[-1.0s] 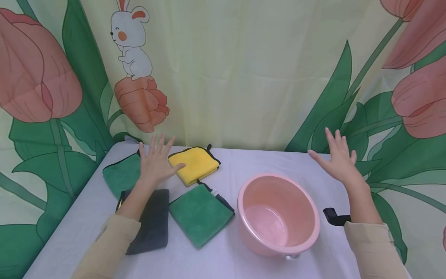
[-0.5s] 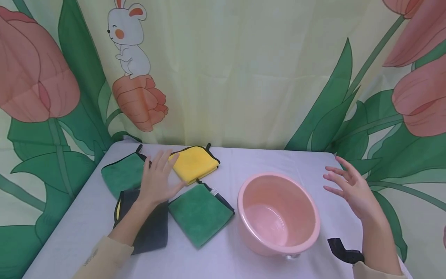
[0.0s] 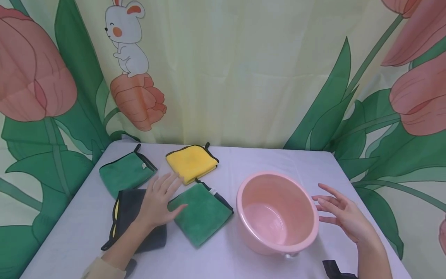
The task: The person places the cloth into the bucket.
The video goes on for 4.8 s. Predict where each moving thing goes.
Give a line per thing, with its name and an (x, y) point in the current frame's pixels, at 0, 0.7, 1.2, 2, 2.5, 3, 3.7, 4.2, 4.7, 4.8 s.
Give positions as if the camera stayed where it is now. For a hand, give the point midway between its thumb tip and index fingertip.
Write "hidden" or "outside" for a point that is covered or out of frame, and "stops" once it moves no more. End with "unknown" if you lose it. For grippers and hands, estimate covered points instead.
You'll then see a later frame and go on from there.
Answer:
green cloth with black trim: (200, 214) (200, 214) (201, 213) (202, 209) (204, 204) (209, 187) (223, 165) (248, 178) (267, 191) (269, 193)
left hand: (186, 192) (197, 218) (200, 224) (202, 217) (204, 211) (208, 193) (223, 169) (243, 177) (262, 193) (267, 197)
right hand: (322, 192) (315, 202) stops

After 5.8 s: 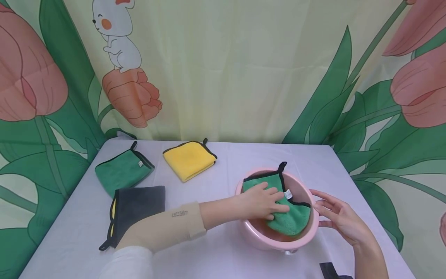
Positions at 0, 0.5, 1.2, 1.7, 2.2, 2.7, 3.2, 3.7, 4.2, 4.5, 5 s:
green cloth with black trim: (279, 205) (277, 210) (275, 214) (268, 217) stops
dark gray cloth with yellow lining: (137, 211) (137, 211) (137, 211) (137, 211) (137, 211) (137, 211) (137, 211) (137, 211) (138, 220) (138, 218) (139, 212)
left hand: (283, 213) (280, 213) (277, 219) (276, 217) (252, 197) (180, 193) (141, 213) (139, 223) (142, 227) (143, 225) (145, 220)

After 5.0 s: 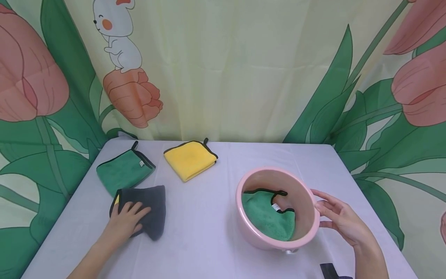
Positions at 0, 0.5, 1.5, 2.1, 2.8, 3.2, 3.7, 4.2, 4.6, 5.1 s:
dark gray cloth with yellow lining: (141, 211) (141, 209) (156, 187) (181, 169) (217, 165) (245, 175) (269, 192) (276, 199) (279, 203) (278, 206)
left hand: (146, 219) (147, 218) (161, 196) (183, 180) (217, 175) (244, 183) (269, 199) (281, 206) (287, 214) (286, 215)

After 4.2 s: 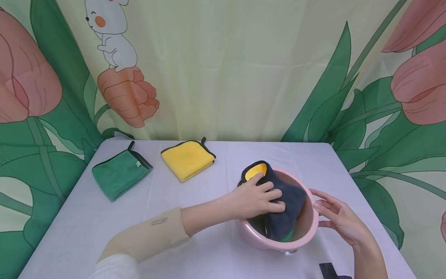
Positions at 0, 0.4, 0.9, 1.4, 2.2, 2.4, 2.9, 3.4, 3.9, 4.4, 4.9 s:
left hand: (279, 207) (285, 215) (285, 216) (279, 217) (269, 202) (249, 188) (185, 166) (138, 160) (125, 167) (125, 175) (127, 178)

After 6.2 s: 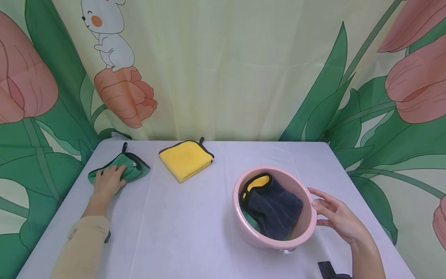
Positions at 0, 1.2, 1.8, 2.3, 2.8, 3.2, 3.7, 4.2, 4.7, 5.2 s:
green cloth with black trim: (121, 168) (123, 162) (154, 143) (195, 146) (234, 163) (256, 181) (275, 199) (276, 201) (275, 205) (273, 206)
left hand: (126, 174) (131, 167) (160, 148) (198, 150) (236, 166) (257, 185) (280, 203) (281, 215) (278, 218) (276, 219)

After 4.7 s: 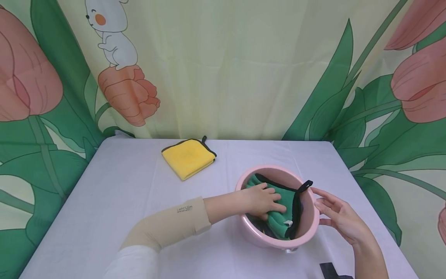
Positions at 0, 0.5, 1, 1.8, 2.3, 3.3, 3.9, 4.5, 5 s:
left hand: (280, 217) (278, 219) (279, 209) (213, 146) (197, 153) (197, 163) (198, 160) (199, 161) (201, 159)

